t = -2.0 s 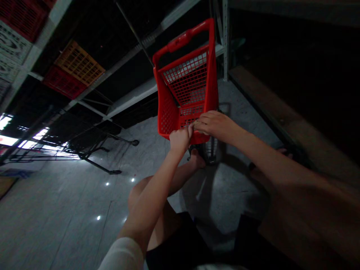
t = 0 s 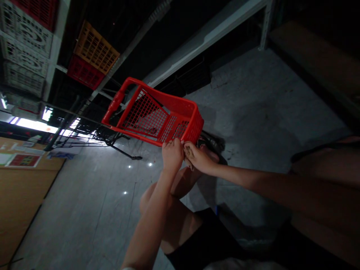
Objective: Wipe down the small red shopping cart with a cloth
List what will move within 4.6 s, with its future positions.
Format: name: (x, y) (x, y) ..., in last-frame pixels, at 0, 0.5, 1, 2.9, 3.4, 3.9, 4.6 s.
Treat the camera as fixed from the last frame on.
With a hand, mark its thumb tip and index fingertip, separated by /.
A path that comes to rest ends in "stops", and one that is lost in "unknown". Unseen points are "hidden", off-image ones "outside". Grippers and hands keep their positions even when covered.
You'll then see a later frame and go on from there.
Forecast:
small red shopping cart: (157, 116) (164, 120) (166, 111) (159, 125) (156, 120) (156, 119) (169, 130)
beige cloth: (189, 154) (223, 110) (224, 115) hidden (212, 114) (217, 110) (225, 103)
left hand: (181, 141)/(180, 146) (189, 147)/(184, 146) (194, 125)/(188, 128) (187, 137)/(179, 140) (192, 118)/(183, 122) (196, 121)/(187, 124) (203, 118)/(199, 112)
right hand: (186, 147)/(185, 147) (221, 105)/(222, 100) (219, 114)/(221, 110) unknown

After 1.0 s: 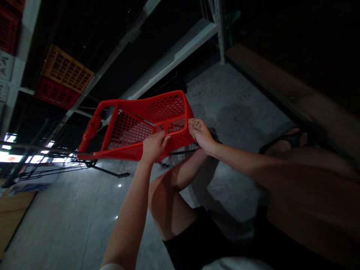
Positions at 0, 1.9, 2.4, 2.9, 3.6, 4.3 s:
small red shopping cart: (141, 127) (136, 142) (133, 137) (132, 137) (144, 146) (143, 146)
beige cloth: (194, 125) hidden (184, 125) (188, 121) (192, 115) (173, 135)
left hand: (169, 137)/(165, 140) (165, 149)/(158, 152) (167, 130)/(160, 135) (170, 133)/(164, 137) (173, 131)/(171, 125) (159, 139)/(155, 142)

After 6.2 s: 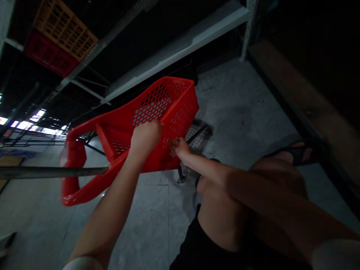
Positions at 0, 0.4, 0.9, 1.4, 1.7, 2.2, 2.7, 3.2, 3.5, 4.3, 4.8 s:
small red shopping cart: (143, 133) (131, 136) (125, 142) (113, 147) (108, 148) (130, 139) (144, 128) (168, 112) (195, 97) (207, 97) (213, 90)
beige cloth: (174, 146) (161, 153) (129, 170) (147, 133) (88, 141) (131, 129) (110, 119) (145, 99) (165, 83) (148, 80) (174, 82)
left hand: (161, 124)/(155, 129) (149, 158)/(157, 147) (102, 164)/(114, 169) (151, 141)/(133, 116) (95, 148)/(91, 130) (135, 129)/(133, 122) (108, 123)/(106, 115) (146, 99)/(145, 87) (168, 90)/(168, 73) (158, 87)/(164, 77) (177, 88)/(181, 76)

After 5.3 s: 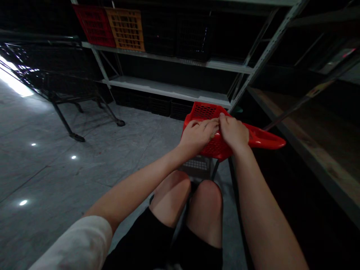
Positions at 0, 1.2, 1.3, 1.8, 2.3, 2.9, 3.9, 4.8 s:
small red shopping cart: (217, 133) (213, 131) (213, 130) (210, 127) (198, 128) (185, 128) (180, 130) (180, 126)
beige cloth: (213, 131) (199, 124) (203, 125) (194, 119) (196, 120) (161, 122) (188, 144) (194, 133)
left hand: (213, 131)/(216, 124) (204, 135)/(213, 128) (206, 137)/(215, 129) (193, 115)/(197, 116) (195, 120)/(201, 122) (161, 124)/(166, 121) (199, 150)/(207, 138) (190, 150)/(199, 141)

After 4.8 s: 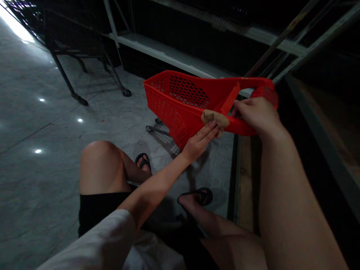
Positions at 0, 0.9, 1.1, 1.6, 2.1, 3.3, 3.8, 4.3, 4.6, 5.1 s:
small red shopping cart: (200, 107) (206, 114) (205, 111) (204, 110) (202, 110) hidden hidden (212, 116) (222, 119) (236, 131)
beige cloth: (215, 119) (188, 133) (187, 112) (198, 116) (181, 107) (191, 138) (184, 114) (185, 103) (194, 109) (216, 130)
left hand: (204, 138)/(219, 130) (188, 128)/(184, 116) (185, 109)/(178, 96) (196, 118)/(194, 102) (181, 111)/(177, 96) (192, 146)/(193, 134) (182, 114)/(176, 105) (183, 98)/(187, 98) (191, 103)/(193, 104) (214, 133)/(217, 128)
right hand: (235, 104)/(232, 116) (219, 119)/(226, 124) (214, 114)/(214, 120) unknown

